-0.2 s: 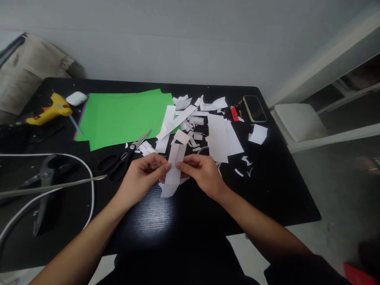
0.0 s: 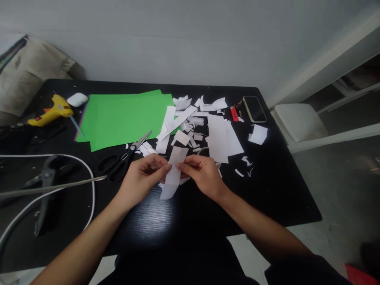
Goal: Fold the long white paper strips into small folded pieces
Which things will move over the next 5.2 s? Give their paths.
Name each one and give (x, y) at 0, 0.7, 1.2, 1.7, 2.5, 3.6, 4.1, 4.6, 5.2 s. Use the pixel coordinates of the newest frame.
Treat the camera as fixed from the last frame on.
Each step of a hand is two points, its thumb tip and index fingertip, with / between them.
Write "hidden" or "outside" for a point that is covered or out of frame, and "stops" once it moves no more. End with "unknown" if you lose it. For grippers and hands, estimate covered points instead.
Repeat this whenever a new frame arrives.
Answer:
left hand: (172, 165)/(169, 169) (173, 165)/(170, 168) (171, 161)/(169, 163) (171, 166)/(164, 149) (167, 162)/(168, 159) (171, 168)/(172, 162) (169, 167)/(172, 165) (174, 170)/(170, 154) (170, 167)/(165, 160)
right hand: (175, 166)/(177, 167) (173, 168)/(175, 167) (171, 174)/(177, 160) (174, 166)/(177, 164) (177, 162)/(178, 162) (178, 167)/(178, 160) (178, 168)/(176, 164) (179, 166)/(179, 162) (177, 165)/(180, 160)

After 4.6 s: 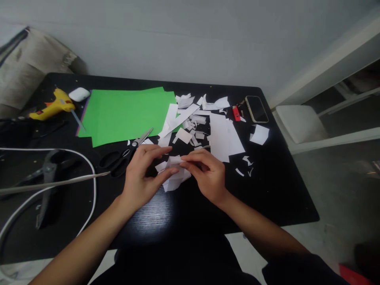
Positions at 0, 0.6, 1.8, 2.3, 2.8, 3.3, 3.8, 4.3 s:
long white paper strip: (174, 165) (174, 164) (172, 172) (170, 179) (169, 182) (166, 175) (172, 188) (173, 183)
left hand: (176, 168)/(172, 151) (172, 164)/(167, 157) (168, 164)/(171, 165) (171, 163)/(172, 163) (174, 166)/(174, 169) (168, 160)/(167, 164) (173, 173)/(172, 179) (172, 165)/(170, 169)
right hand: (181, 163)/(181, 160) (180, 163)/(182, 157) (183, 161)/(181, 162) (175, 168)/(177, 161) (177, 170)/(177, 162) (180, 165)/(179, 160) (174, 176)/(175, 175) (173, 172)/(177, 170)

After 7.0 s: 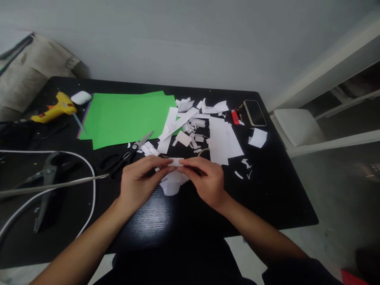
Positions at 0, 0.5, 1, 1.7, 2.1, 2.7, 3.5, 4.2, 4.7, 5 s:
long white paper strip: (175, 168) (176, 169) (175, 170) (173, 171) (172, 172) (172, 175) (175, 168) stops
left hand: (172, 169)/(173, 163) (173, 169)/(175, 165) (172, 168)/(175, 167) (172, 168)/(168, 164) (172, 169)/(169, 166) (174, 172)/(172, 169) (175, 170)/(174, 167) (176, 173)/(175, 174) stops

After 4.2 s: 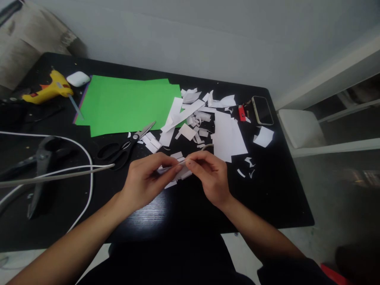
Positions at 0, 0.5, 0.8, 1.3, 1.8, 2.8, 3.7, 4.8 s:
long white paper strip: (180, 163) (180, 164) (180, 164) (180, 163) (175, 163) (172, 159) (171, 175) (179, 163)
left hand: (179, 167)/(178, 168) (179, 167)/(178, 168) (179, 168)/(179, 169) (176, 163)/(174, 165) (175, 159)/(173, 162) (172, 153)/(169, 156) (176, 155)/(171, 162) (176, 159)/(176, 161)
right hand: (187, 161)/(187, 162) (183, 164)/(187, 162) (184, 164)/(187, 163) (184, 160)/(186, 160) (182, 161)/(184, 162) (181, 164)/(184, 152) (185, 162)/(182, 157) (179, 161)/(182, 163)

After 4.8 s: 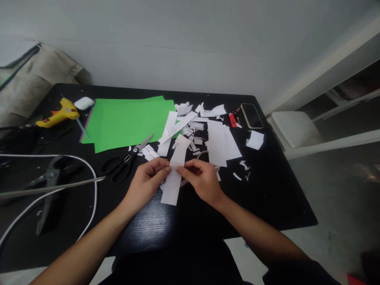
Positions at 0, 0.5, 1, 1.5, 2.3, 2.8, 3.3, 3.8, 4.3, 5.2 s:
long white paper strip: (176, 171) (176, 169) (175, 167) (175, 164) (175, 180) (172, 172) (177, 171) (176, 172) (176, 171) (181, 174)
left hand: (173, 167)/(173, 170) (173, 167)/(170, 169) (172, 167)/(170, 168) (171, 166)/(171, 165) (173, 167)/(172, 164) (167, 161)/(167, 160) (170, 164)/(171, 162) (171, 167)/(166, 162) (167, 162)/(167, 155) (170, 169)/(172, 164)
right hand: (175, 169)/(179, 170) (175, 171)/(178, 168) (177, 169)/(178, 168) (179, 168)/(180, 165) (176, 168)/(179, 168) (178, 165)/(186, 165) (176, 169)/(185, 161) (177, 167)/(179, 162) (181, 164)/(179, 160) (190, 156)/(183, 159)

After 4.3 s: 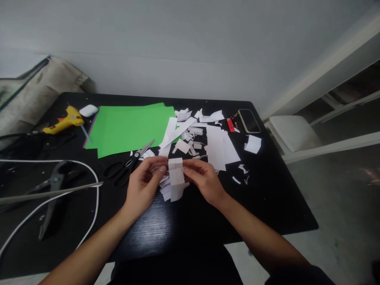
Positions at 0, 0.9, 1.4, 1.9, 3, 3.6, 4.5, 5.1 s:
long white paper strip: (176, 175) (181, 177) (172, 165) (180, 164) (179, 164) (171, 167) (168, 171) (177, 169)
left hand: (168, 166)/(167, 160) (171, 173)/(173, 168) (167, 166)/(167, 161) (172, 173)/(170, 163) (173, 171)/(171, 162) (171, 172)/(169, 164) (172, 174)/(175, 166) (172, 176)/(178, 169)
right hand: (181, 168)/(179, 165) (189, 160)/(183, 163) (184, 161)/(179, 162) (182, 164)/(184, 162) (187, 159)/(188, 157) (184, 166)/(184, 151) (178, 172)/(179, 160) (181, 172)/(176, 165)

